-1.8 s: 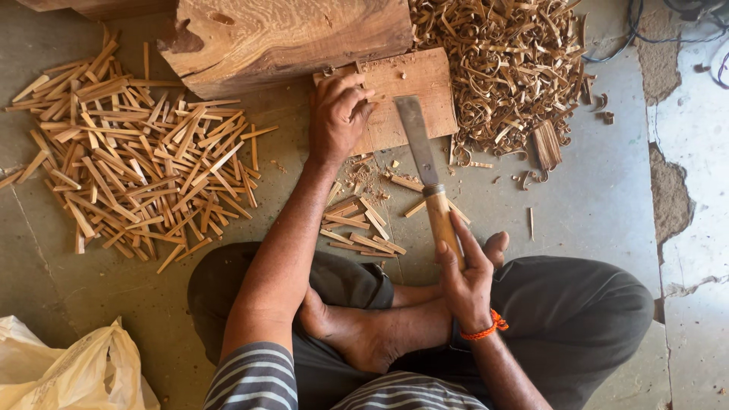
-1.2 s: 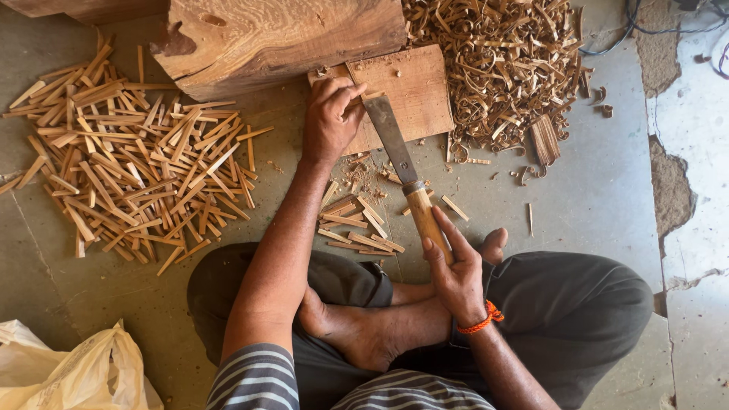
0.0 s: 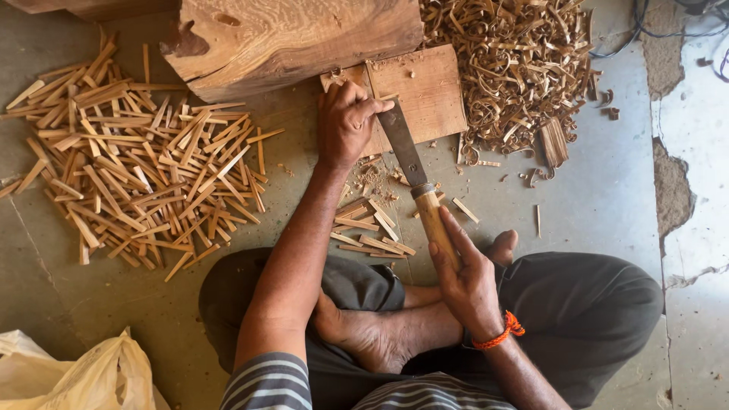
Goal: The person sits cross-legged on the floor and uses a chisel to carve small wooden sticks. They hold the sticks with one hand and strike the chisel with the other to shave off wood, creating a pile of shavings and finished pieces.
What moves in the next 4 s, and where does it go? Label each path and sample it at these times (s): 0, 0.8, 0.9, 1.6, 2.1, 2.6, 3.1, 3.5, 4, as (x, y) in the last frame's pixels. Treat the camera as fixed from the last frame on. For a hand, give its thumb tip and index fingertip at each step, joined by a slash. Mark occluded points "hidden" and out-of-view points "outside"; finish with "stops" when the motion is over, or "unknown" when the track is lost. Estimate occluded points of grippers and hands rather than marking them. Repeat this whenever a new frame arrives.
wide chisel with wooden handle: (420, 186) (396, 152) (404, 150) (427, 184) (422, 182) (392, 152) (464, 172) (453, 170) (433, 175)
small wooden stick: (371, 82) (372, 66) (372, 70) (375, 91) (370, 81) (363, 71) (377, 92) (374, 85) (370, 78)
left hand: (381, 108)/(386, 107) (376, 106)/(385, 93) (375, 108)/(379, 77) (382, 106)/(379, 76) (377, 104)/(385, 100) (372, 98)/(378, 97) (371, 76)/(364, 80) (389, 119)/(382, 101) (378, 111)/(379, 91)
right hand: (433, 247)/(445, 209) (401, 202)/(415, 168) (416, 210)/(429, 178) (443, 242)/(451, 208) (437, 241)/(446, 205) (400, 205)/(411, 173) (465, 229)/(476, 201) (458, 228)/(467, 199) (443, 231)/(454, 202)

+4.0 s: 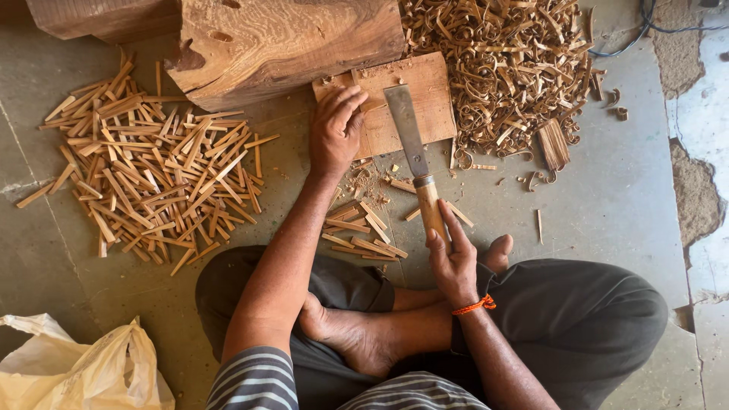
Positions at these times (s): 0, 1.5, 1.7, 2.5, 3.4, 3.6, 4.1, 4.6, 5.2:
wide chisel with wooden handle: (421, 177) (416, 173) (408, 178) (402, 183) (460, 169) (465, 174) (462, 183) (463, 167) (456, 171)
small wooden stick: (355, 83) (351, 85) (356, 86) (352, 88) (275, 79) hidden hidden hidden hidden
small wooden stick: (413, 213) (413, 213) (413, 213) (413, 213) (413, 213) (413, 213) (413, 213) (413, 213) (399, 195)
left hand: (366, 115)/(364, 95) (367, 112)/(360, 106) (367, 112)/(360, 108) (363, 112)/(363, 104) (256, 99)/(248, 89) (298, 111)/(288, 101) (426, 98)/(420, 92) (416, 210)/(412, 197) (396, 208)/(396, 203)
right hand: (431, 233)/(444, 203) (424, 230)/(436, 200) (420, 234)/(432, 204) (416, 238)/(426, 208) (461, 224)/(473, 195) (460, 225)/(476, 195) (468, 230)/(473, 203) (486, 210)/(479, 189) (474, 214)/(470, 191)

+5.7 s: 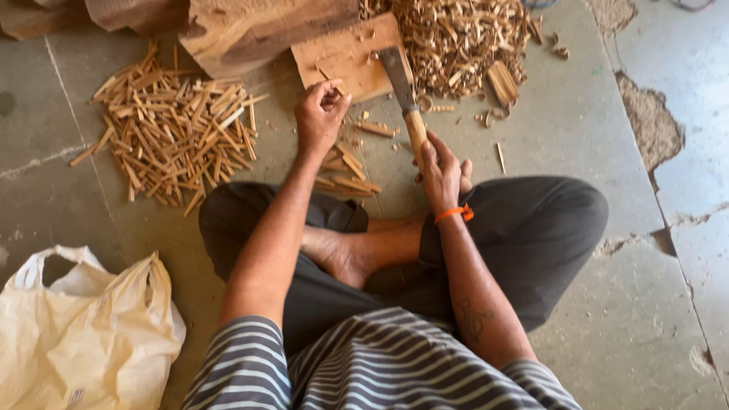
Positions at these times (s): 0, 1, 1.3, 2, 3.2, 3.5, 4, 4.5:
wide chisel with wooden handle: (409, 109) (377, 116) (359, 111) (381, 95) (354, 109) (344, 91) (384, 104) (369, 113)
small wooden stick: (330, 82) (326, 67) (324, 50) (325, 46) (321, 45) stops
left hand: (344, 96)/(338, 83) (339, 70)/(328, 49) (335, 68)/(336, 56) (341, 74)/(335, 58) (333, 79)/(336, 65) (332, 66)/(331, 52) (340, 68)/(329, 66) (337, 70)/(331, 56)
right hand: (428, 147)/(429, 133) (388, 161)/(401, 136) (372, 157)/(383, 131) (381, 146)/(399, 121) (365, 150)/(372, 122) (357, 129)/(368, 105) (389, 151)/(404, 127) (381, 158)/(392, 133)

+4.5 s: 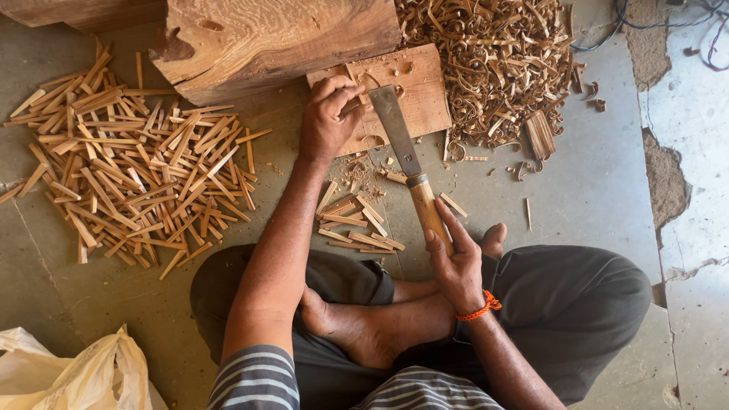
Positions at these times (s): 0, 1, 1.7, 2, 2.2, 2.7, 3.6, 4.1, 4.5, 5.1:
wide chisel with wooden handle: (413, 175) (396, 177) (423, 160) (413, 170) (399, 175) (385, 138) (470, 181) (358, 233) (439, 142) (413, 142)
small wooden stick: (351, 77) (347, 81) (349, 76) (350, 74) (343, 70) (356, 85) (390, 123) (205, 283) hidden hidden
left hand: (368, 107)/(363, 91) (361, 101)/(367, 93) (365, 102)/(361, 95) (365, 103)/(356, 92) (355, 98)/(355, 83) (352, 97)/(349, 77) (363, 127)/(365, 122) (356, 120)/(353, 111) (300, 165)/(296, 155) (326, 167)/(337, 167)
right hand: (428, 234)/(439, 202) (409, 226)/(418, 190) (426, 218)/(437, 187) (426, 230)/(437, 199) (416, 228)/(426, 195) (407, 185)/(413, 155) (465, 226)/(479, 200) (364, 262)/(367, 240) (467, 170)/(448, 170) (445, 178)/(433, 164)

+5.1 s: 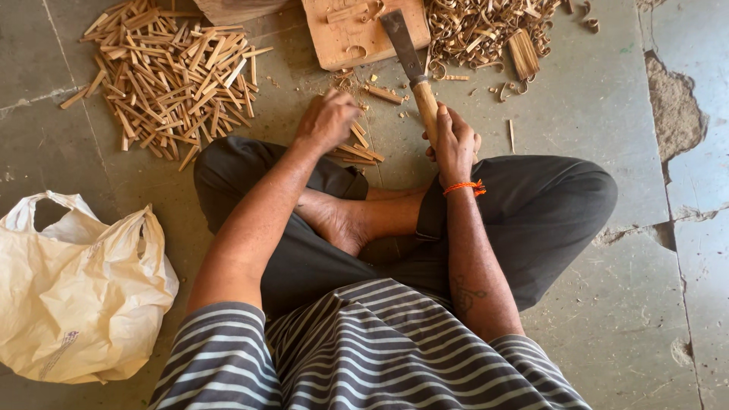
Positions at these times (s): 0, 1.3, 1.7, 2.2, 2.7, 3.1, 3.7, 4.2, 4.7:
wide chisel with wooden handle: (417, 79) outside outside (410, 89) (414, 95) (413, 88) (411, 87) (398, 86) (375, 87)
small wooden stick: hidden (324, 71) (307, 55) (307, 62) (316, 46) (328, 32) (343, 13) (348, 35) (344, 21)
left hand: (346, 117)/(356, 117) (326, 69)/(327, 70) (309, 57)/(308, 53) (295, 59)/(294, 52) (323, 51)/(316, 40) (342, 15)/(340, 11) (337, 16)/(334, 0) (351, 42)/(344, 11) (351, 40)/(357, 23)
right hand: (445, 110)/(439, 104) (433, 51)/(449, 35) (419, 49)/(436, 32) (415, 131)/(426, 116) (414, 133)/(421, 120) (414, 125)/(422, 114) (410, 126)/(421, 112) (404, 130)/(418, 105) (384, 131)/(398, 108)

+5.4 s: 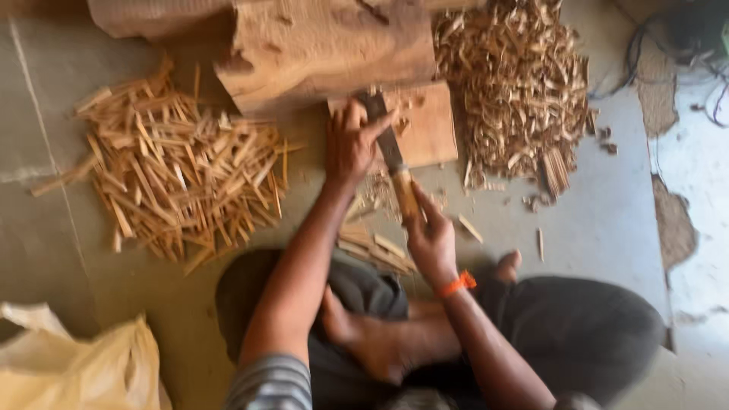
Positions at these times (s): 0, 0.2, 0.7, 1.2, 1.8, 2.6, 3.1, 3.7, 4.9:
wide chisel with wooden handle: (396, 167) (420, 175) (426, 194) (416, 184) (461, 176) (419, 191) (437, 166) (431, 190) (456, 192)
small wooden stick: (374, 92) (374, 94) (374, 89) (378, 91) (375, 87) (381, 95) (379, 92) (377, 90) (360, 77)
left hand: (372, 124)/(397, 107) (384, 116)/(392, 91) (387, 119)/(382, 101) (383, 111)/(398, 102) (389, 115)/(386, 103) (386, 113)/(403, 107) (390, 117)/(394, 97) (387, 120)/(381, 108) (359, 85)/(358, 76)
right hand: (410, 198)/(416, 171) (433, 227)/(441, 200) (439, 246)/(449, 218) (424, 233)/(434, 203) (463, 231)/(470, 202) (427, 240)/(437, 209) (440, 220)/(448, 192) (442, 244)/(452, 215) (461, 244)/(470, 215)

